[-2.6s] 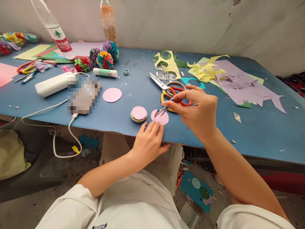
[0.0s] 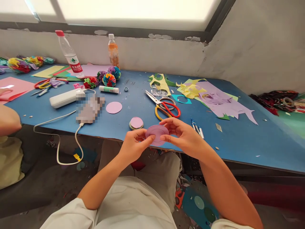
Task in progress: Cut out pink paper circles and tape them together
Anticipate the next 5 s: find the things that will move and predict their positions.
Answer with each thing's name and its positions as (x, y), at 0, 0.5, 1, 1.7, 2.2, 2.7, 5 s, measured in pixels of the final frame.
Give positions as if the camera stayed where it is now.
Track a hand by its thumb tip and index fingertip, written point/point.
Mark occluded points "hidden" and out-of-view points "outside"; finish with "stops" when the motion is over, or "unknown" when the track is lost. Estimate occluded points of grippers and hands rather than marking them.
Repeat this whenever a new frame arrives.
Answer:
pink paper circle with drawn rings: (157, 135) (146, 135) (129, 126) (122, 130) (134, 139) (138, 138) (137, 145)
large scissors with red and yellow handles: (162, 105) (162, 105) (161, 105) (174, 128) (158, 166) (149, 167) hidden
left hand: (155, 135)/(155, 139) (146, 134)/(146, 136) (129, 124)/(130, 125) (121, 128)/(121, 129) (133, 136)/(132, 145) (138, 137)/(139, 144) (136, 143)/(134, 150)
right hand: (158, 136)/(159, 128) (157, 118)/(158, 117) (162, 111)/(169, 113) (165, 151)/(163, 133) (147, 172)/(144, 162) (139, 182)/(141, 166) unknown

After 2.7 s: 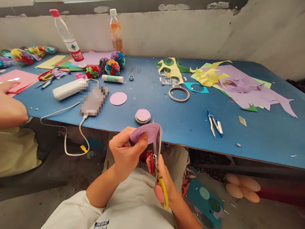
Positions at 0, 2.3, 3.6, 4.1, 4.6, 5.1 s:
pink paper circle with drawn rings: (145, 134) (143, 141) (138, 142) (136, 141) (135, 141) (133, 139)
large scissors with red and yellow handles: (157, 165) hidden (153, 168) (153, 170) (155, 172) (155, 174)
left hand: (146, 132)/(146, 141) (142, 139)/(141, 146) (139, 139)/(137, 145) (139, 141)/(138, 142) (136, 141)/(136, 144) (132, 141)/(132, 144)

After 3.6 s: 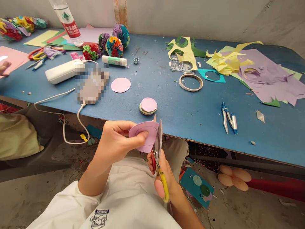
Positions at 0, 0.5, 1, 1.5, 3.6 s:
pink paper circle with drawn rings: (144, 135) (142, 135) (140, 135) (138, 132) (147, 134)
left hand: (146, 133)/(143, 139) (145, 134)/(144, 136) (142, 134)/(141, 138) (137, 133)/(136, 138) (149, 132)/(145, 140)
right hand: (148, 184)/(150, 159) (148, 167)/(152, 161) (151, 174)/(153, 164) (156, 177)/(155, 167) (159, 198)/(146, 158)

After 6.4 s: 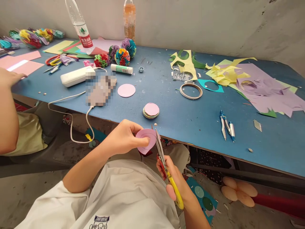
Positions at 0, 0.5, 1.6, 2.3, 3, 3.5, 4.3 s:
pink paper circle with drawn rings: (146, 140) (142, 142) (147, 139) (149, 139) (157, 124) (165, 134) (152, 128)
large scissors with red and yellow handles: (165, 168) (163, 165) hidden (161, 169) (184, 154) (215, 134) (189, 164)
left hand: (146, 141)/(144, 142) (141, 143)/(139, 144) (147, 143)/(147, 144) (150, 143)/(149, 146) (156, 129)/(151, 132) (165, 140)/(161, 142) (156, 130)/(151, 132)

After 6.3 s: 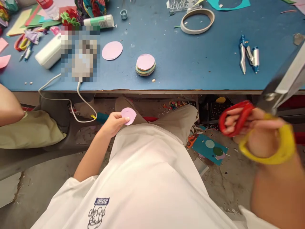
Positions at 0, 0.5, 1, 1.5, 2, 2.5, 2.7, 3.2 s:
pink paper circle with drawn rings: (129, 116) (144, 128) (148, 111) (143, 105) (140, 119) (137, 122) (142, 114) (148, 120)
left hand: (130, 117)/(125, 121) (147, 128)/(144, 130) (148, 115)/(145, 118) (144, 108)/(144, 110) (142, 119)/(136, 125) (141, 120)/(133, 128) (145, 115)/(139, 121) (151, 121)/(149, 123)

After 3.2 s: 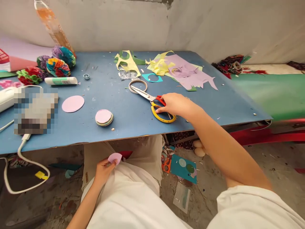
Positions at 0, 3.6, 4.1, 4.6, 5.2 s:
pink paper circle with drawn rings: (115, 159) (69, 148) (73, 146) outside (11, 168)
large scissors with red and yellow handles: (153, 101) hidden hidden hidden (97, 108)
left hand: (118, 160)/(117, 162) (55, 147)/(88, 131) (63, 144)/(93, 126) unknown

